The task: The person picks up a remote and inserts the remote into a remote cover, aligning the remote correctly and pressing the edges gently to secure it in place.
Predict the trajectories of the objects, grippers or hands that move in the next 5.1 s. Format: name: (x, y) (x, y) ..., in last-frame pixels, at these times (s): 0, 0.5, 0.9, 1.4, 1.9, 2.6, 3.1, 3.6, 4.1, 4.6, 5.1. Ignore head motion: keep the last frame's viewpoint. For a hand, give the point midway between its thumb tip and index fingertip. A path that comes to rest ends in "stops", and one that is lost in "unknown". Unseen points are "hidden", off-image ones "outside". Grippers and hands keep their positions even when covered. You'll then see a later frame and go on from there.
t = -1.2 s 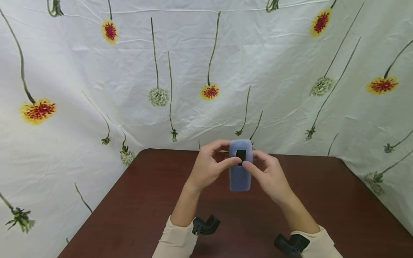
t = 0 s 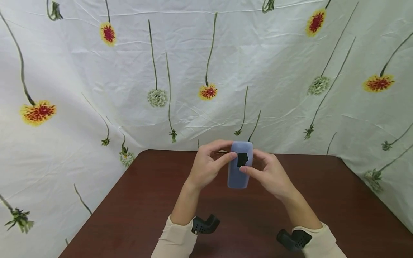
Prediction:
remote in translucent blue cover: (240, 165) (243, 161) (240, 162) (239, 158) (238, 152) (239, 153) (242, 155) (235, 166) (235, 183) (236, 194) (237, 198)
left hand: (229, 150) (224, 148) (225, 151) (225, 151) (223, 147) (225, 150) (228, 153) (223, 162) (223, 178) (223, 189) (225, 194)
right hand: (231, 161) (234, 158) (232, 163) (232, 161) (237, 150) (235, 153) (235, 156) (229, 165) (229, 181) (229, 192) (232, 197)

